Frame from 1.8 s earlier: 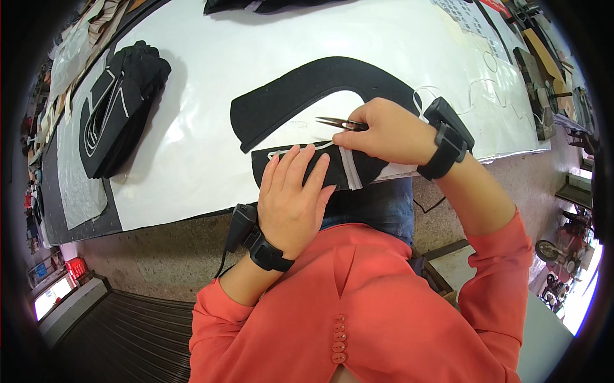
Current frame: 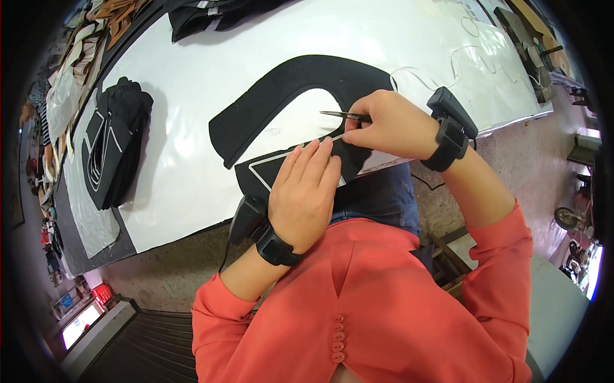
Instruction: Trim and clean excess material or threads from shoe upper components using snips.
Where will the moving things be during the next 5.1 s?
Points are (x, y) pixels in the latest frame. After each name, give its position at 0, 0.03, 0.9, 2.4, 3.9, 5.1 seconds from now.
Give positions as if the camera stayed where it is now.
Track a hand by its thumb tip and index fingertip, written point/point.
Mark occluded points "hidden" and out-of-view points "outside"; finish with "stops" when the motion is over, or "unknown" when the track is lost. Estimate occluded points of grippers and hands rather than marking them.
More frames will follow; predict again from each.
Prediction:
black U-shaped shoe upper: (360, 81) (360, 82) (351, 75) (356, 165) (356, 173) (357, 171)
metal thread snips: (347, 116) (348, 116) (343, 101) (339, 117) (341, 115) (343, 110)
left hand: (330, 175)/(335, 158) (330, 174)/(335, 158) (333, 168)/(347, 148) (323, 174)/(331, 168) (327, 172)/(336, 163) (331, 170)/(344, 159)
right hand: (350, 137)/(361, 133) (351, 136)/(361, 133) (352, 123)/(361, 114) (349, 137)/(358, 129) (347, 137)/(357, 129) (351, 130)/(358, 123)

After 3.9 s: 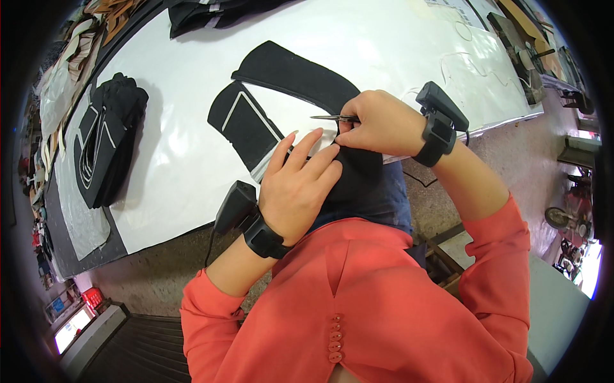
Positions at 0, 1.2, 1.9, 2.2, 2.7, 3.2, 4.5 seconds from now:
black U-shaped shoe upper: (353, 174) (353, 172) (341, 179) (348, 169) (344, 174) (350, 163) (258, 172)
metal thread snips: (338, 118) (339, 113) (335, 123) (333, 111) (339, 126) (332, 112) (337, 105)
left hand: (324, 173)/(333, 164) (327, 172)/(340, 161) (318, 180)/(330, 172) (322, 176)/(335, 168) (317, 180)/(325, 176) (323, 180)/(333, 168) (327, 179)/(337, 167)
right hand: (343, 139)/(352, 132) (348, 132)/(354, 125) (345, 143)/(351, 137) (343, 132)/(350, 125) (351, 145)/(360, 137) (341, 130)/(348, 121) (344, 123)/(351, 114)

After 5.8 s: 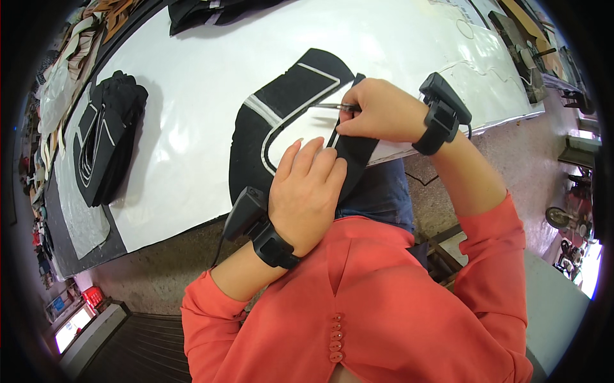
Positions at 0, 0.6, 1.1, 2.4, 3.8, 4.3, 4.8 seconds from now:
black U-shaped shoe upper: (248, 165) (245, 163) (245, 158) (244, 150) (244, 134) (238, 131) (237, 131)
metal thread snips: (338, 106) (349, 95) (358, 84) (362, 75) (392, 140) (400, 122) (392, 113)
thin white tape strip: (337, 138) (341, 127) (349, 114) (352, 101) (377, 116) (395, 107) (404, 102)
left hand: (326, 177)/(340, 162) (331, 170)/(341, 156) (331, 162)/(345, 149) (339, 146)/(352, 132) (342, 133)/(367, 106) (332, 125)/(352, 95) (339, 120)/(353, 96)
right hand: (342, 129)/(353, 122) (349, 116)/(360, 112) (359, 106)/(367, 103) (358, 93)/(365, 89) (394, 140)/(385, 121) (391, 127)/(412, 124) (383, 116)/(401, 116)

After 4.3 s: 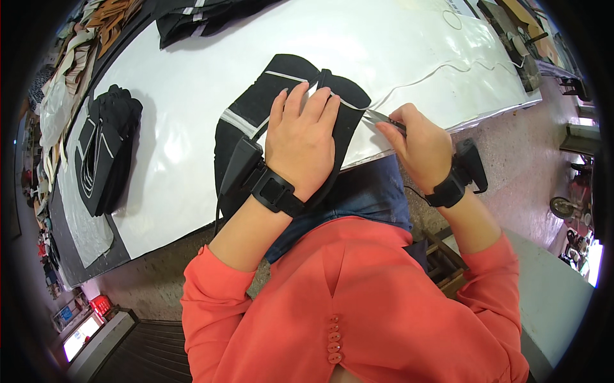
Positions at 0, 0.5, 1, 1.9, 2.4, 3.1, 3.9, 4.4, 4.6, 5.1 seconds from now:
black U-shaped shoe upper: (230, 139) (228, 139) (229, 137) (257, 205) (256, 205) (248, 197) (85, 162) (93, 196) stops
metal thread snips: (386, 120) (378, 111) (373, 106) (343, 118) (301, 115) (263, 188) (367, 123) (354, 107) (365, 102) (355, 116)
thin white tape strip: (376, 105) (384, 100) (441, 72) stops
left hand: (318, 127)/(335, 97) (324, 122)/(336, 98) (332, 125)/(342, 101) (205, 214)/(199, 201) (227, 232)/(237, 233) (239, 222)/(248, 225) (59, 170)/(60, 164) (66, 196)/(59, 198) unknown
right hand: (377, 126)/(399, 122) (368, 115)/(387, 114) (368, 107)/(383, 108) (345, 119)/(356, 117) (316, 117)/(320, 109) (278, 174)/(285, 173) (356, 120)/(339, 104) (341, 108)/(326, 97) (349, 104)/(336, 97) (341, 113)/(332, 104)

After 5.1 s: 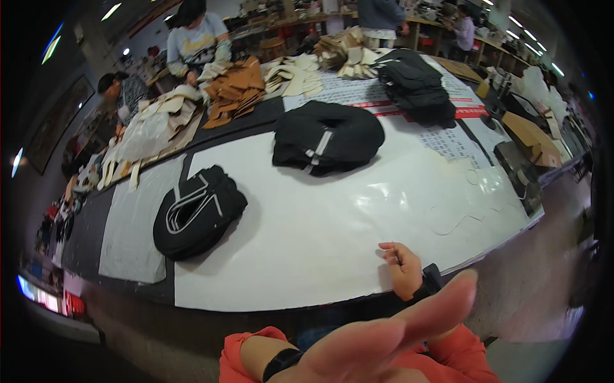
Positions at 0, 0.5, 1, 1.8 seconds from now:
metal thread snips: (397, 257) (392, 260) (391, 258) (385, 263)
left hand: outside/(357, 257) (221, 379)/(334, 263) outside/(448, 281) (409, 226)/(413, 185)
right hand: (389, 254)/(384, 247) (382, 256)/(378, 249) (382, 256)/(379, 250) (378, 261)/(376, 250)

